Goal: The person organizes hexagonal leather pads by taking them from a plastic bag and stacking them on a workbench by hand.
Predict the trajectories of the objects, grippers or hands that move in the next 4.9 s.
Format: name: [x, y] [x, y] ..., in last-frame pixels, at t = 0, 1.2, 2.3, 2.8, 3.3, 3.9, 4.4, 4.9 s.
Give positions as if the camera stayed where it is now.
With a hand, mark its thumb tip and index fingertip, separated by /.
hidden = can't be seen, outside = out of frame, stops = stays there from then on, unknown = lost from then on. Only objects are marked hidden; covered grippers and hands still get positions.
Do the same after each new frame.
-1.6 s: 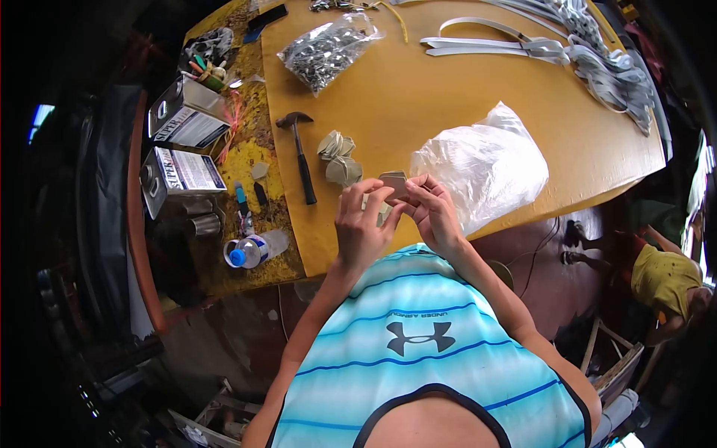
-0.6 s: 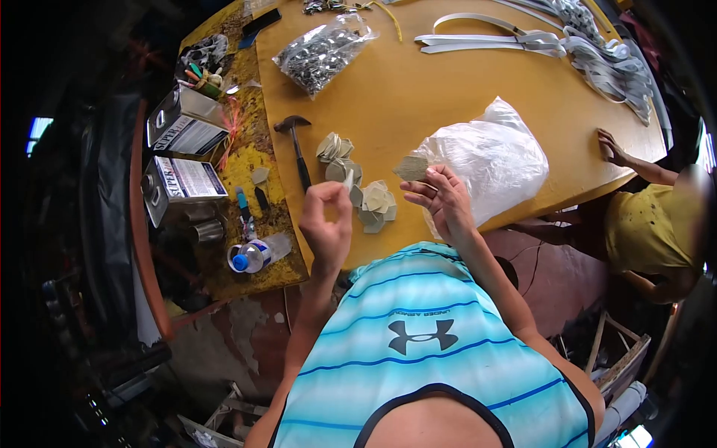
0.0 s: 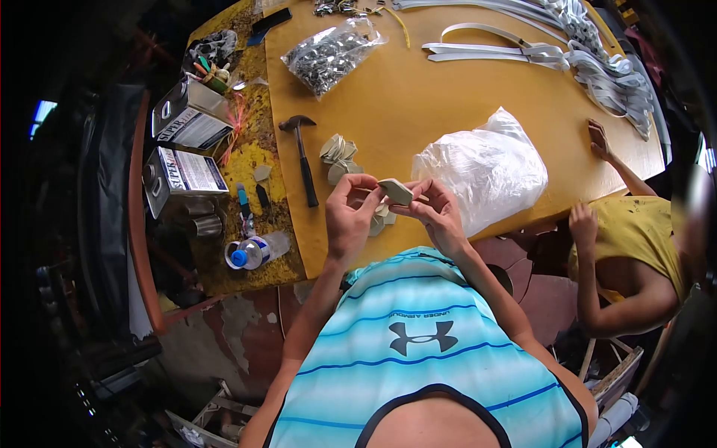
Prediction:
small stack of hexagonal leather pads: [395, 192] [406, 190] [410, 178] [386, 198] [372, 195] hidden hidden hidden
small stack of hexagonal leather pads: hidden hidden hidden hidden hidden hidden [337, 172] [321, 177]
left hand: [379, 188]/[374, 181] [368, 200]/[370, 199] [371, 225]/[370, 217] [368, 185]/[375, 177] [361, 198]/[360, 192] [300, 179]/[304, 177] [350, 177]/[327, 165] [310, 182]/[308, 174]
right hand: [416, 199]/[416, 197] [415, 191]/[404, 179] [422, 184]/[422, 171] [406, 212]/[397, 206] [414, 200]/[410, 191] [417, 197]/[413, 189] [410, 204]/[407, 197] [399, 205]/[397, 194]

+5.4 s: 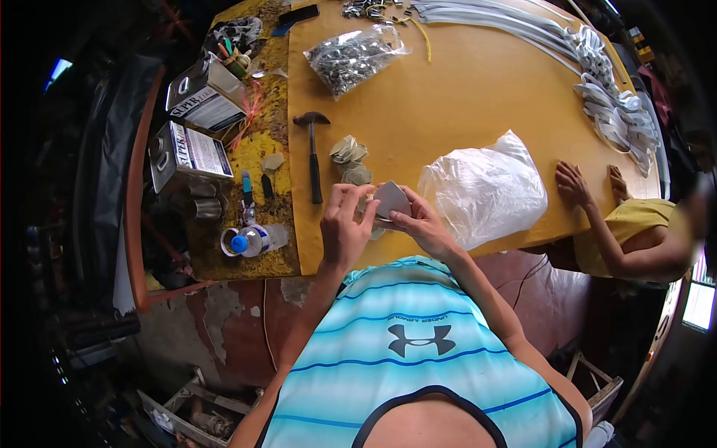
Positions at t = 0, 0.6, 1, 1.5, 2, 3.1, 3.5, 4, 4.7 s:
small stack of hexagonal leather pads: [390, 200] [397, 210] [397, 203] [422, 188] [398, 192] [421, 191] [406, 192] [425, 188] [408, 206]
left hand: [370, 202]/[365, 185] [383, 206]/[378, 202] [375, 200]/[371, 197] [368, 212]/[369, 207] [402, 204]/[395, 194] [361, 200]/[362, 193] [409, 205]/[400, 195] [366, 187]/[367, 186] [402, 195]/[403, 184]
right hand: [391, 212]/[380, 188] [395, 218]/[389, 200] [399, 214]/[398, 193] [439, 182]/[424, 175] [417, 192]/[397, 183] [442, 185]/[422, 181] [423, 195]/[405, 186] [443, 187]/[424, 183] [423, 196]/[406, 197]

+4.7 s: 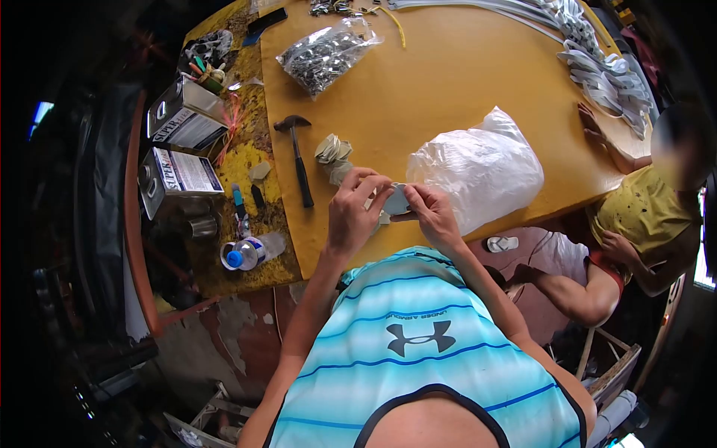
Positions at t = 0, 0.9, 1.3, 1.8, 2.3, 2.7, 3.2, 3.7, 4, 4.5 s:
small stack of hexagonal leather pads: [395, 199] [403, 187] [385, 201] [375, 213] [320, 193] [363, 207] [324, 196] [357, 206] [372, 209] [386, 194]
left hand: [387, 189]/[386, 179] [372, 222]/[369, 213] [379, 189]/[381, 192] [368, 194]/[370, 198] [305, 185]/[310, 188] [352, 193]/[356, 198] [309, 185]/[315, 188] [344, 194]/[349, 194] [359, 199]/[356, 192] [366, 204]/[364, 202]
right hand: [409, 188]/[393, 191] [410, 185]/[410, 169] [393, 199]/[392, 184] [393, 208]/[395, 204] [380, 212]/[381, 208] [376, 199]/[374, 190] [385, 212]/[379, 208] [372, 203]/[371, 195] [374, 203]/[374, 202] [396, 178]/[389, 188]

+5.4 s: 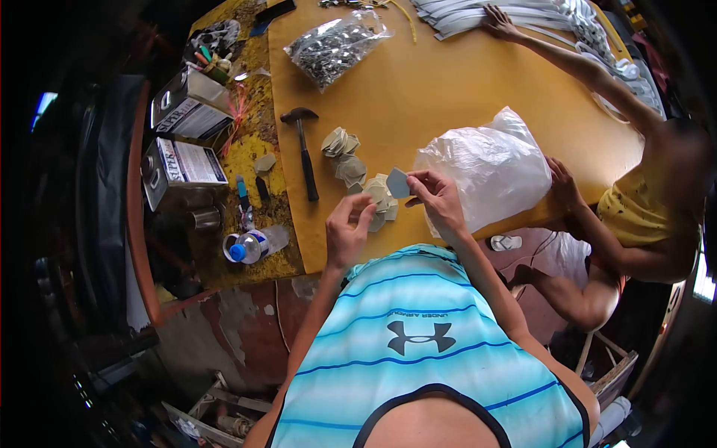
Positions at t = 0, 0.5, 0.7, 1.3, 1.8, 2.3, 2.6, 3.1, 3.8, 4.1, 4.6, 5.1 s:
loose pile of beige hexagonal pads: [380, 202] [380, 202] [380, 202] [380, 202] [380, 202] [380, 202] [377, 200] [345, 183] stops
small heap of olive hexagonal pads: [351, 170] [351, 170] [351, 170] [353, 168] [337, 169] [326, 154] stops
clear plastic bag: hidden hidden hidden hidden hidden hidden hidden hidden hidden hidden [445, 181] [363, 156]
white plastic bag of pads: [487, 168] [487, 168] [487, 168] [487, 168] [487, 168] [487, 168] [487, 168] [487, 168] [502, 177] [495, 171] [492, 167] [501, 163]
left hand: [374, 207]/[370, 198] [375, 219]/[377, 214] [358, 210]/[353, 204] [355, 176]/[334, 166] [334, 168]/[324, 157] [345, 163]/[338, 148] [393, 219]/[395, 196] [365, 194]/[356, 171] [480, 207]/[492, 187] [469, 191]/[474, 159] [435, 182]/[440, 172] [284, 156]/[286, 142]
right hand: [410, 179]/[403, 177] [410, 189]/[405, 183] [406, 192]/[402, 188] [401, 198]/[398, 196] [402, 196]/[400, 193] [411, 187]/[407, 182] [427, 184]/[423, 178] [425, 186]/[420, 180] [543, 165]/[537, 145] [574, 162]/[564, 148] [530, 152]/[528, 157] [549, 137]/[554, 140]

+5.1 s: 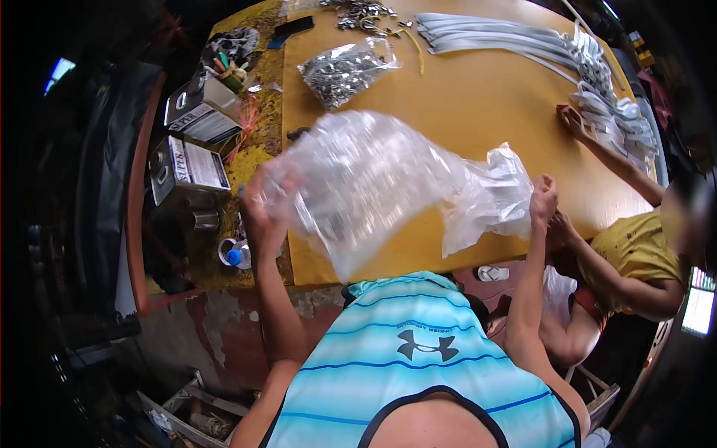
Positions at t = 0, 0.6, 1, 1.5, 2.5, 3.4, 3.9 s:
small heap of olive hexagonal pads: [323, 177] [323, 177] [325, 171] [326, 165] [322, 193] hidden hidden
fanned stack of beige hexagonal pads: [335, 157] [335, 157] [336, 154] [338, 151] [327, 171] hidden hidden
clear plastic bag: [358, 185] [374, 134] [375, 138] [407, 139] [376, 150] [373, 152] [280, 84]
left hand: [288, 177]/[291, 164] [333, 122]/[326, 110] [345, 117]/[342, 110] [341, 164]/[331, 136] [316, 156]/[323, 142] [395, 185]/[351, 139] [275, 80]/[234, 79]
right hand: [539, 176]/[544, 179] [398, 112]/[406, 94] [381, 155]/[409, 101] [451, 127]/[446, 103] [385, 125]/[392, 114] [380, 151]/[379, 146] [443, 245]/[467, 200]

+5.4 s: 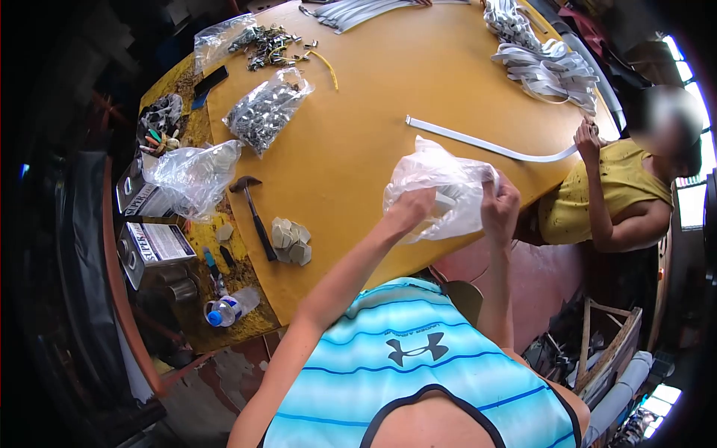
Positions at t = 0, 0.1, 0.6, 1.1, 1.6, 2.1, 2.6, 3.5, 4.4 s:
white plastic bag of pads: [441, 193] [444, 193] [441, 193] [451, 178] [431, 169] [408, 194] [393, 208] [409, 191] [454, 138]
thick stack of white hexagonal pads: hidden hidden hidden hidden hidden hidden [400, 219] [400, 204] [381, 205]
left hand: [433, 187]/[436, 183] [444, 187]/[440, 184] [455, 191]/[455, 187] [436, 178]/[428, 168] [395, 179]/[390, 172] [364, 236]/[360, 228] [375, 243]/[375, 244] [407, 183]/[404, 167] [400, 232]/[365, 195]
right hand: [482, 172]/[477, 175] [479, 179]/[474, 172] [465, 178]/[466, 175] [465, 162]/[461, 171] [469, 127]/[472, 122] [407, 209]/[415, 192] [413, 195]/[414, 183] [419, 176]/[420, 164] [456, 138]/[466, 121]

